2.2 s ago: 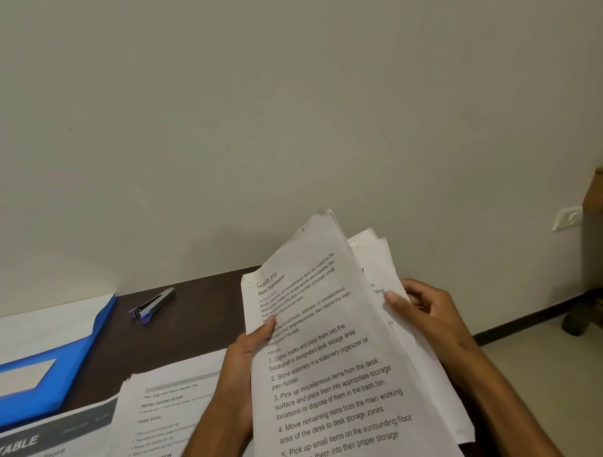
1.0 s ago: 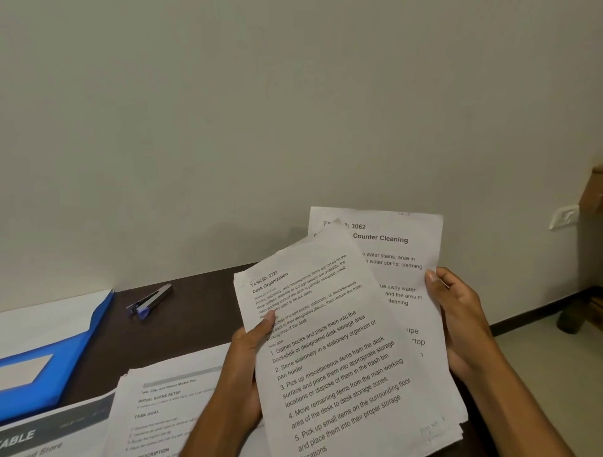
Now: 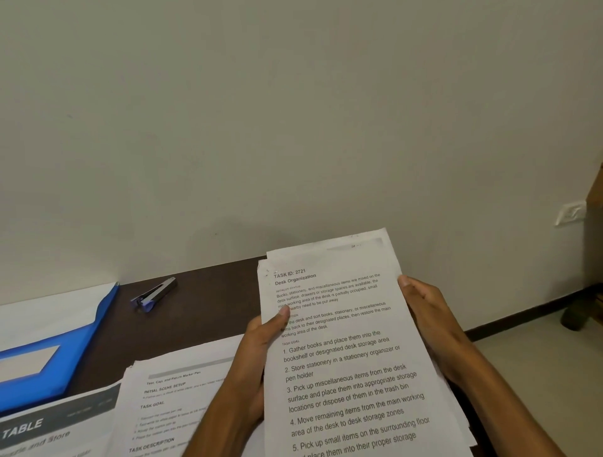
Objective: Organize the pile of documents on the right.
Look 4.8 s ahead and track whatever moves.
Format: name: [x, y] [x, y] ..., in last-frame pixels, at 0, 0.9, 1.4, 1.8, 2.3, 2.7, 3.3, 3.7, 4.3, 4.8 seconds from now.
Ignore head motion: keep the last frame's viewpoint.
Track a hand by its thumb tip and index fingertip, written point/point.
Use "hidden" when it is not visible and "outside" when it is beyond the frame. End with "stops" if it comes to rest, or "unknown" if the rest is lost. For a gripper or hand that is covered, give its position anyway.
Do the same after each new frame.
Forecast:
stack of printed documents: [349, 353] [347, 348] [342, 347] [340, 334] [337, 333] [331, 331] [319, 325] [319, 329] [328, 333] [332, 332]
dining table printed sheet: hidden hidden hidden [379, 248] [381, 250] [450, 245] [415, 280] [408, 284] hidden hidden
left hand: [292, 312]/[310, 306] [290, 313]/[284, 309] [288, 313]/[291, 305] [274, 306]/[294, 296] [276, 308]/[285, 295] [271, 307]/[281, 293] [260, 302]/[277, 286] [261, 303]/[274, 289] [268, 306]/[276, 291] [268, 306]/[275, 292]
right hand: [401, 277]/[389, 305] [394, 275]/[412, 312] [389, 278]/[394, 312] [396, 282]/[404, 256] [411, 272]/[412, 277] [506, 280]/[500, 277] [448, 293]/[438, 291] [431, 290]/[419, 284] [407, 295]/[388, 294] [401, 290]/[383, 287]

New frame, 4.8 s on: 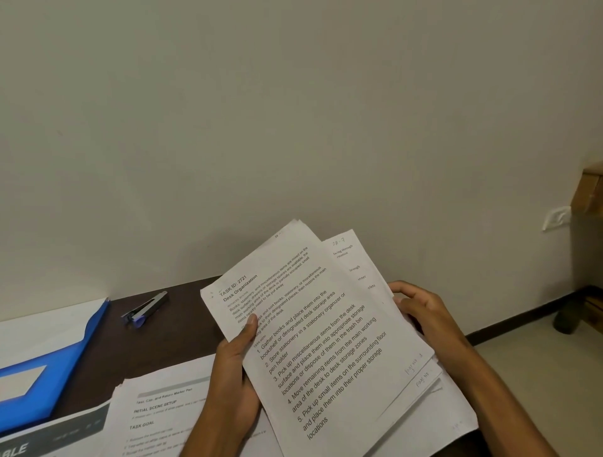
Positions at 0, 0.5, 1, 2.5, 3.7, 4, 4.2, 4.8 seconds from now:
stack of printed documents: [325, 344] [325, 344] [329, 344] [341, 352] [318, 350] stops
left hand: [260, 320]/[267, 305] [260, 319]/[266, 304] [263, 320]/[270, 306] [285, 327]/[279, 316] [268, 330]/[281, 311] stops
right hand: [392, 300]/[374, 297] [392, 299]/[374, 290] [385, 302]/[370, 292] [382, 296]/[364, 296] [385, 307]/[391, 273] [392, 297]/[391, 273] [396, 292]/[389, 280] [377, 306]/[374, 287]

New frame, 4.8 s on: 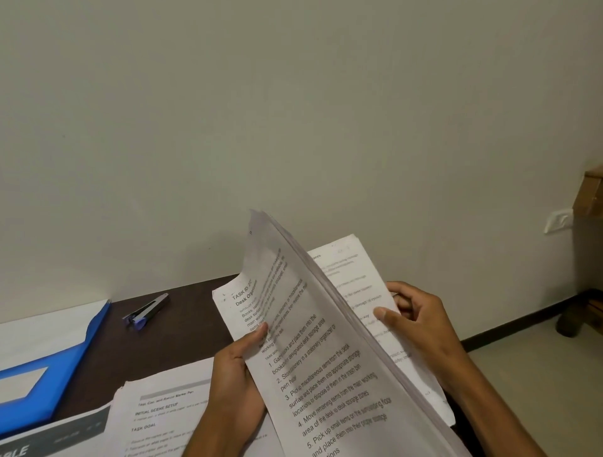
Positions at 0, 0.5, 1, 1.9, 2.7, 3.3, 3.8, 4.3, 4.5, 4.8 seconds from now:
stack of printed documents: [320, 353] [309, 352] [342, 349] [349, 358] [345, 338] [385, 304] [348, 288] [355, 268] [415, 212] [354, 319]
shoelaces printed sheet: [363, 302] [507, 264] [395, 269] hidden hidden hidden hidden hidden hidden hidden
left hand: [271, 333]/[280, 312] [260, 330]/[271, 309] [278, 332]/[283, 312] [291, 337]/[295, 319] [308, 324]/[270, 291] [332, 272]/[332, 265] [314, 280]/[311, 261] [330, 312]/[314, 285] [229, 308]/[188, 295] [309, 292]/[305, 266]
right hand: [377, 309]/[375, 290] [538, 311]/[550, 296] [414, 289]/[399, 284] [392, 293]/[383, 292] [381, 287]/[374, 298] [453, 259]/[437, 247] [449, 268]/[451, 252] [370, 325]/[417, 289] [446, 258]/[477, 219] [404, 282]/[402, 289]

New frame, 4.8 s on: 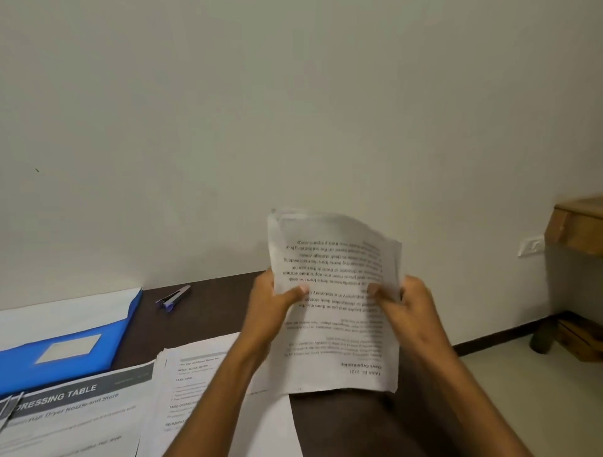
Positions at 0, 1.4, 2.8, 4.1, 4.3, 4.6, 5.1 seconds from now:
stack of printed documents: [334, 306] [352, 280] [347, 371] [343, 383] [342, 383] [342, 379] [346, 384]
left hand: [305, 286]/[303, 268] [289, 290]/[302, 303] [277, 310]/[284, 304] [277, 319]/[282, 311] [275, 319]/[281, 309] [274, 317]/[279, 309] [273, 316]/[280, 299]
right hand: [369, 282]/[368, 288] [402, 307]/[414, 292] [389, 360]/[374, 358] [357, 310]/[363, 308] [358, 306]/[361, 307] [358, 300]/[358, 306] [343, 325]/[338, 327]

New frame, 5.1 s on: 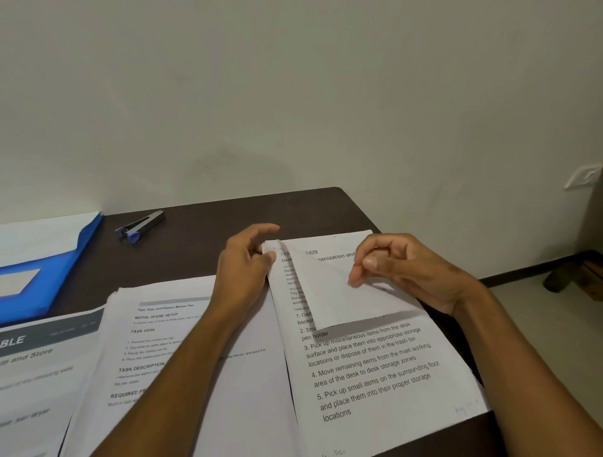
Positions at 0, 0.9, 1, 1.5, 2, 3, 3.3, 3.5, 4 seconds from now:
stack of printed documents: [366, 339] [356, 339] [356, 337] [358, 334] [358, 332] [359, 325] [358, 323] [360, 321] [362, 333]
left hand: [269, 250]/[278, 228] [274, 250]/[282, 257] [274, 251]/[282, 258] [274, 251]/[283, 258] [274, 250]/[283, 258] [276, 250]/[283, 248] [273, 251]/[283, 244] [271, 251]/[277, 232] [274, 252]/[285, 231]
right hand: [365, 264]/[358, 266] [355, 253]/[364, 206] [366, 239]/[377, 207] [376, 247]/[383, 239] [374, 250]/[382, 241] [377, 242]/[381, 233] [380, 235]/[383, 235] [384, 227]/[384, 229] [349, 281]/[340, 287]

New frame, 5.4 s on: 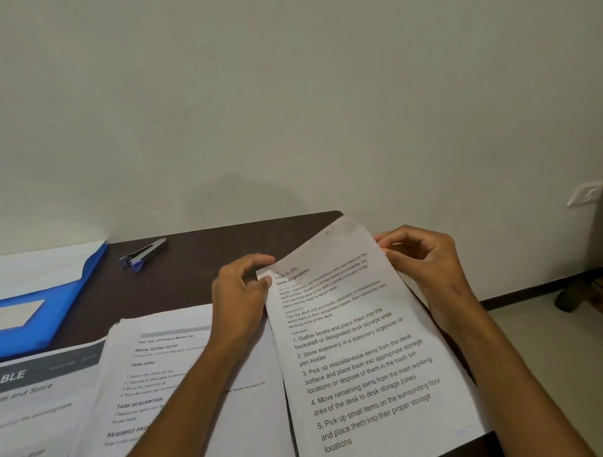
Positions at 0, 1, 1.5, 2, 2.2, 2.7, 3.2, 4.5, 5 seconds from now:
stack of printed documents: [360, 347] [358, 360] [359, 354] [359, 350] [363, 354] [364, 354] [364, 353] [365, 350] [364, 347]
left hand: [271, 278]/[274, 262] [267, 284]/[292, 281] [271, 279]/[291, 275] [273, 277]/[283, 270] [272, 278]/[274, 261] [286, 267]/[277, 270] [298, 289]/[280, 267] [301, 285]/[286, 247] [301, 292]/[294, 276]
right hand: [378, 255]/[380, 252] [361, 276]/[362, 266] [375, 267]/[382, 266] [369, 252]/[368, 251] [354, 278]/[356, 278] [330, 313]/[326, 318] [380, 278]/[382, 270] [340, 301]/[338, 301] [343, 288]/[338, 286]

